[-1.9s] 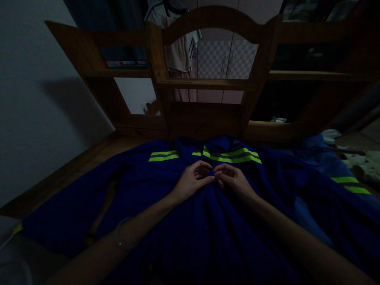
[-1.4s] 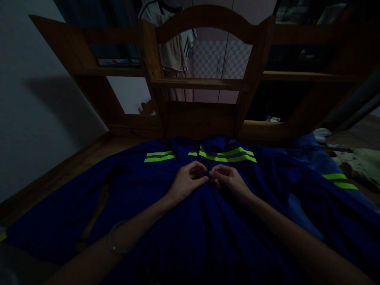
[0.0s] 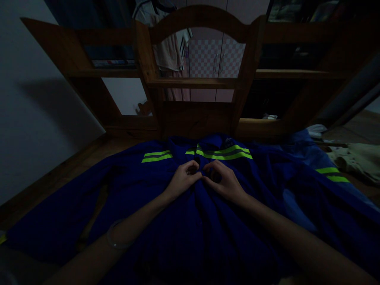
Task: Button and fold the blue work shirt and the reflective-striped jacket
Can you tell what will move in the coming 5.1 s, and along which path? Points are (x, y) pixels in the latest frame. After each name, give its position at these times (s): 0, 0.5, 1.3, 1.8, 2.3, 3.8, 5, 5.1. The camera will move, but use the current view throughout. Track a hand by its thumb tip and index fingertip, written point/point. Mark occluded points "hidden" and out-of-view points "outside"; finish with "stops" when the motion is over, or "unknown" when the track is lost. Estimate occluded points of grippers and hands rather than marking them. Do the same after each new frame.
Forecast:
blue jacket with reflective stripes: (203, 209) (202, 209) (201, 211) (196, 210) (194, 192) (196, 185) (192, 187) (192, 188)
left hand: (200, 174)/(200, 171) (199, 174)/(195, 174) (188, 169)/(192, 170) (111, 187)/(107, 179) (104, 147)/(103, 144) (199, 174)/(194, 177) (194, 165)/(195, 168) (195, 165)/(195, 167)
right hand: (206, 178)/(205, 171) (205, 178)/(204, 172) (213, 168)/(210, 164) (265, 166)/(270, 162) unknown

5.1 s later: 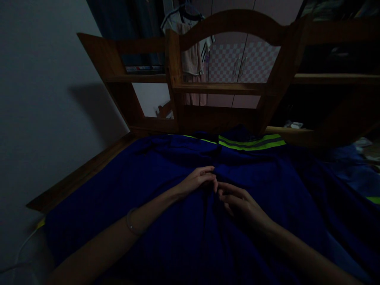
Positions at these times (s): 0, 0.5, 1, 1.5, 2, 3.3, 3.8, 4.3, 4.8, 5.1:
left hand: (218, 176)/(217, 178) (218, 177)/(219, 181) (204, 202)/(207, 197) (210, 178)/(214, 178) (217, 188)/(216, 184) (215, 181)/(214, 182) (213, 180)/(212, 181) (212, 181)/(211, 178) (212, 185)/(212, 179) (213, 187)/(213, 182)
right hand: (222, 197)/(214, 188) (220, 197)/(219, 194) (218, 197)/(217, 195) (223, 192)/(216, 186) (224, 187)/(219, 182) (219, 194)/(218, 183) (218, 196)/(220, 183) (219, 194)/(218, 185) (220, 194)/(217, 188) (218, 195)/(211, 195)

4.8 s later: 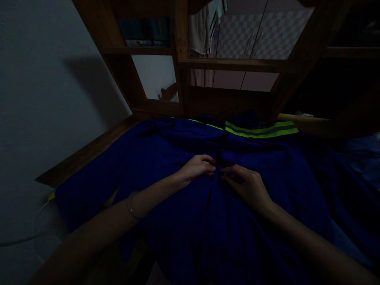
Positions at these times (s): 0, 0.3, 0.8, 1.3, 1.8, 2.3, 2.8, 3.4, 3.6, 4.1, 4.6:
left hand: (217, 170)/(217, 164) (218, 171)/(218, 167) (220, 170)/(218, 166) (222, 175)/(219, 165) (218, 176)/(224, 159) (220, 173)/(222, 168) (222, 170)/(221, 166) (222, 177)/(222, 171) (221, 176)/(222, 171) (220, 177)/(218, 172) (224, 175)/(219, 171)
right hand: (225, 178)/(222, 172) (223, 179)/(216, 178) (224, 174)/(224, 170) (228, 170)/(224, 176) (225, 175)/(224, 174) (228, 172)/(226, 172) (227, 173)/(226, 168) (226, 178)/(223, 165) (226, 178)/(223, 167) (225, 177)/(224, 171) (227, 177)/(224, 172)

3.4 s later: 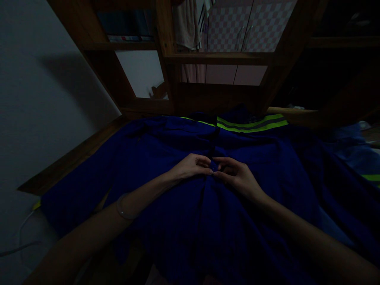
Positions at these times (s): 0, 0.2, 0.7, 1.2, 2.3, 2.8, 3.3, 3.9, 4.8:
right hand: (217, 173)/(215, 161) (217, 173)/(215, 163) (216, 173)/(216, 167) (219, 173)/(216, 168) (222, 171)/(216, 166) (220, 172)/(217, 168) (220, 172)/(218, 171) (219, 172)/(217, 171) (218, 174)/(217, 166)

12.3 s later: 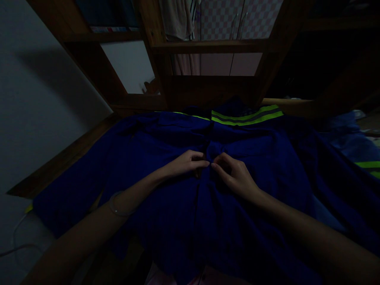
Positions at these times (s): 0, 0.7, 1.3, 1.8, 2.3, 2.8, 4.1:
right hand: (215, 165)/(215, 167) (216, 163)/(215, 166) (216, 164)/(215, 166) (214, 168)/(212, 160) stops

